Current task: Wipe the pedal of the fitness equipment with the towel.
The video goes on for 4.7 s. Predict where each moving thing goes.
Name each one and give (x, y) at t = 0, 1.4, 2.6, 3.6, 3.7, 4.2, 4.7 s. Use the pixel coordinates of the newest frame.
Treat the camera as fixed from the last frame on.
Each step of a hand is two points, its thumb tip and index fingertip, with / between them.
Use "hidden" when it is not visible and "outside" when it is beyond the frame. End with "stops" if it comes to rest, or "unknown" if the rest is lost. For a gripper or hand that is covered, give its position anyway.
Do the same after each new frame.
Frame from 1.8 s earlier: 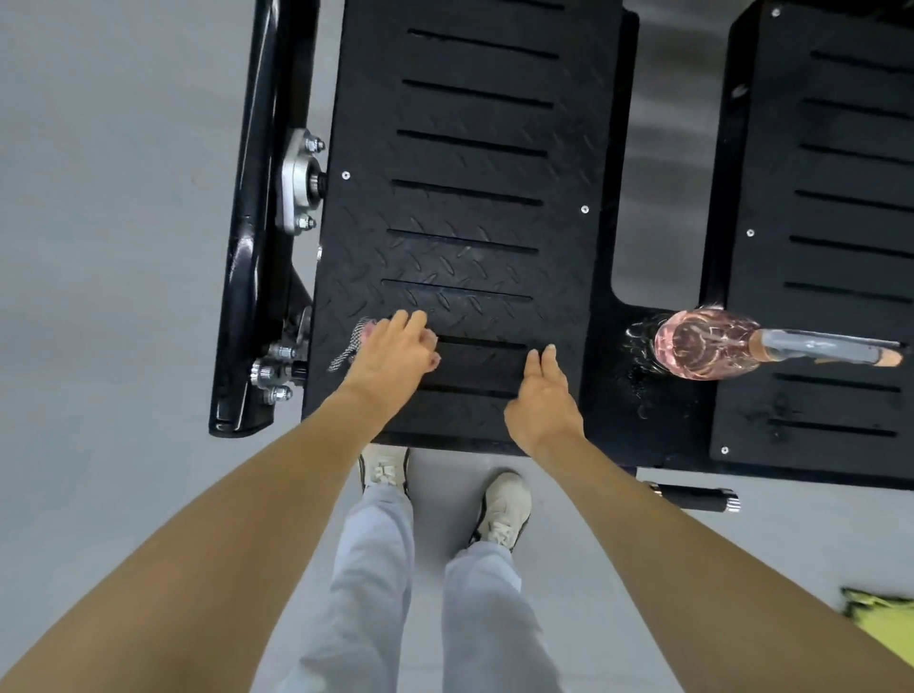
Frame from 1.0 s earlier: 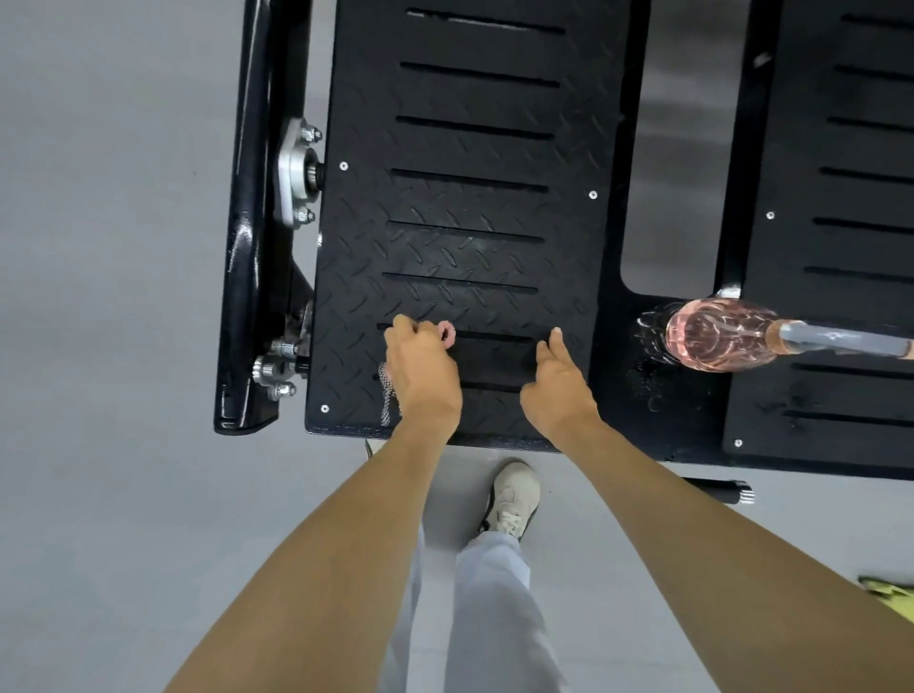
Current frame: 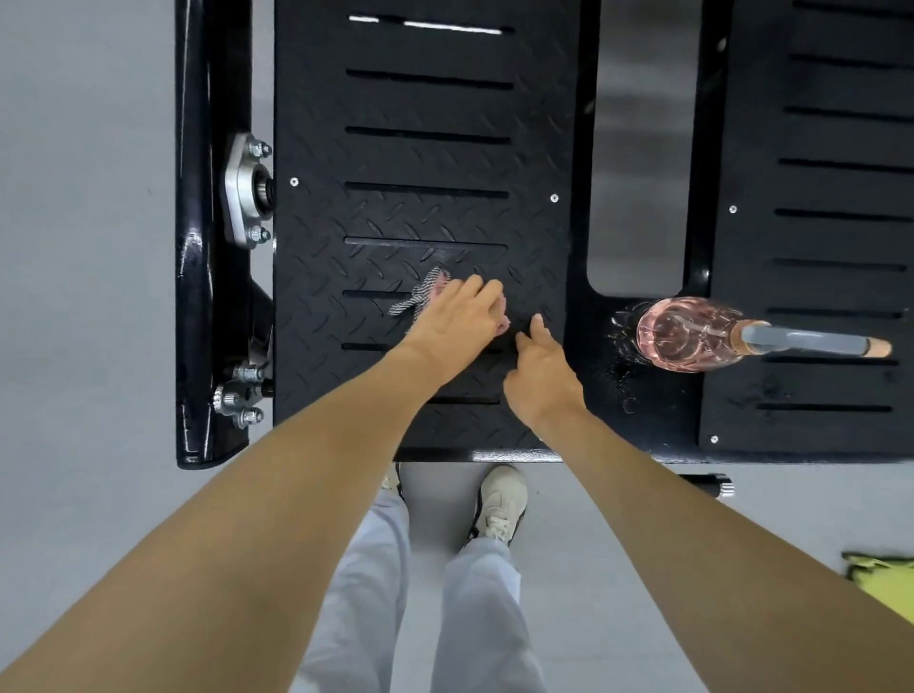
pink towel with checkered side: (446, 296) (493, 312) (356, 245) (498, 260) (504, 255) (462, 194) (363, 191)
left hand: (496, 328)/(479, 327) (510, 300)/(502, 291) (324, 257)/(347, 239) (489, 259)/(503, 243) (480, 249)/(508, 234) (494, 204)/(505, 169) (366, 202)/(404, 187)
right hand: (521, 370)/(520, 336) (526, 343)/(529, 313) (501, 315)/(533, 284) (539, 276)/(541, 249) (551, 263)/(554, 229) (540, 258)/(557, 205) (523, 239)/(543, 181)

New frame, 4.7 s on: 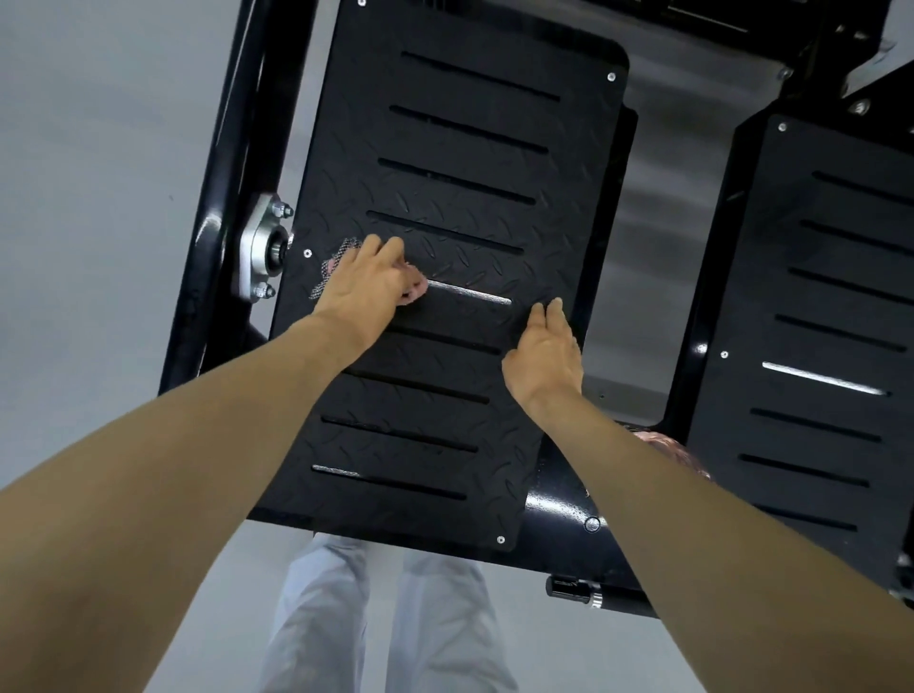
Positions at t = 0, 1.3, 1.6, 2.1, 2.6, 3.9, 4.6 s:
pink towel with checkered side: (371, 276) (538, 316) (509, 250) (412, 229) (363, 228) (450, 185) (400, 181)
left hand: (372, 288)/(413, 276) (515, 326)/(539, 295) (525, 256)/(528, 235) (392, 246)/(432, 216) (360, 251)/(357, 217) (430, 195)/(468, 167) (406, 198)/(393, 175)
right hand: (516, 351)/(547, 298) (550, 335)/(571, 286) (542, 316)/(561, 256) (544, 307)/(563, 250) (534, 304)/(552, 246) (558, 264)/(573, 205) (516, 286)/(571, 182)

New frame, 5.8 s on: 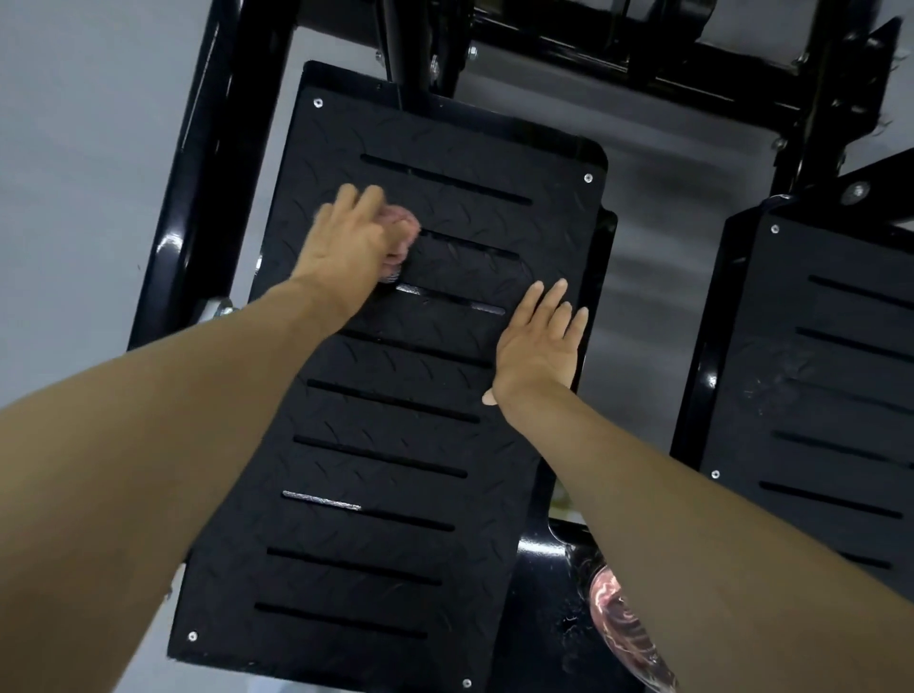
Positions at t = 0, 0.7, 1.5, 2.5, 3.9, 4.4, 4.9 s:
pink towel with checkered side: (393, 236) (463, 271) (364, 186) (467, 218) (564, 101) (536, 119) (511, 134)
left hand: (367, 257)/(399, 221) (484, 266)/(499, 232) (365, 236)/(352, 179) (493, 214)/(495, 172) (528, 103)/(545, 79) unknown

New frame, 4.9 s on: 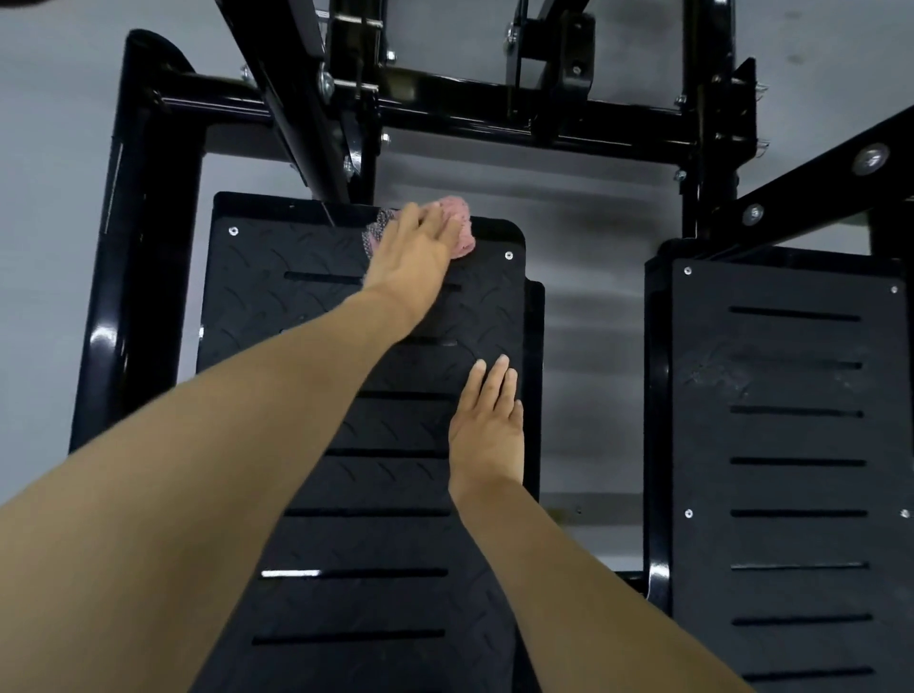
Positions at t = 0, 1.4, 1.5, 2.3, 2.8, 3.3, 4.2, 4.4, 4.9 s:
pink towel with checkered side: (428, 229) (422, 263) (420, 213) (506, 295) (492, 544) (488, 476) (503, 673) outside outside
left hand: (418, 265)/(454, 200) (384, 263)/(421, 235) (372, 232)/(411, 213) (506, 324)/(535, 309) (492, 586)/(540, 563) (491, 521)/(534, 481) outside/(549, 672) outside outside
right hand: (472, 459)/(494, 360) (459, 469)/(488, 358) (460, 468)/(488, 358) (530, 524)/(526, 463) (578, 524)/(552, 522) (558, 640)/(561, 586) outside outside outside

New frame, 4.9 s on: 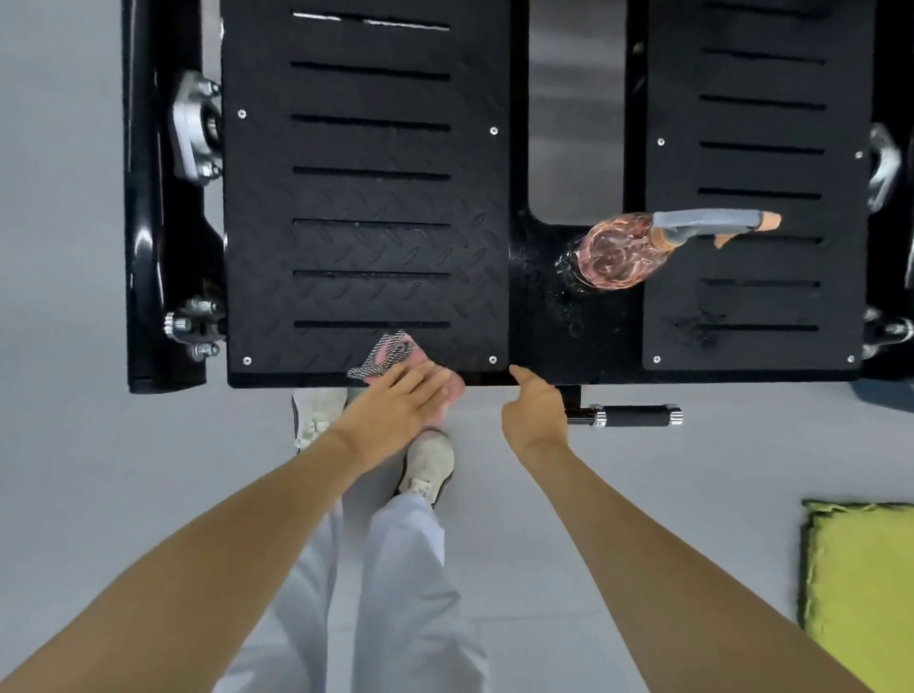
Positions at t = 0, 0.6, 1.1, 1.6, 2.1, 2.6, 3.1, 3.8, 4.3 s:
pink towel with checkered side: (408, 372) (416, 378) (232, 377) (218, 327) (213, 383) (218, 339) (215, 299) (226, 169) (228, 108)
left hand: (389, 424)/(424, 389) (430, 411)/(437, 398) (215, 402)/(241, 380) (212, 354)/(222, 322) (191, 393)/(193, 362) (226, 355)/(231, 337) (209, 308)/(210, 275) (219, 196)/(230, 177) (221, 135)/(225, 111)
right hand: (519, 406)/(513, 363) (491, 411)/(495, 367) (340, 383)/(346, 327) (293, 376)/(303, 317) (290, 374)/(304, 311) (277, 346)/(295, 283) (278, 288)/(284, 221) (320, 163)/(319, 95) (287, 110)/outside

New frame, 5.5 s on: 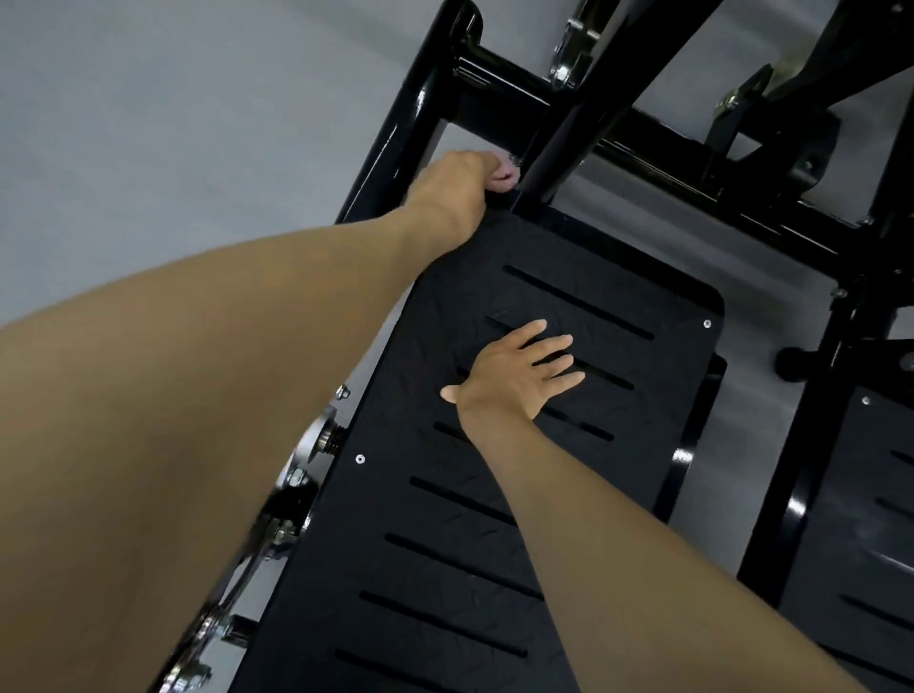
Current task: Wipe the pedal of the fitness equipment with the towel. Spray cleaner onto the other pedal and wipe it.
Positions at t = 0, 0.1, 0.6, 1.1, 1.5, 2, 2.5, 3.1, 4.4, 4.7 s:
pink towel with checkered side: (498, 173) (490, 180) (422, 299) (364, 440) (337, 496) (259, 651) outside outside outside outside
left hand: (470, 186)/(491, 175) (466, 194)/(492, 175) (386, 332)/(423, 292) (333, 483)/(376, 432) (304, 544)/(352, 489) outside/(285, 630) outside outside outside outside
right hand: (452, 391)/(547, 325) (459, 391)/(549, 323) (448, 392)/(550, 321) (392, 499)/(443, 452) (364, 593)/(412, 540) outside outside outside outside outside

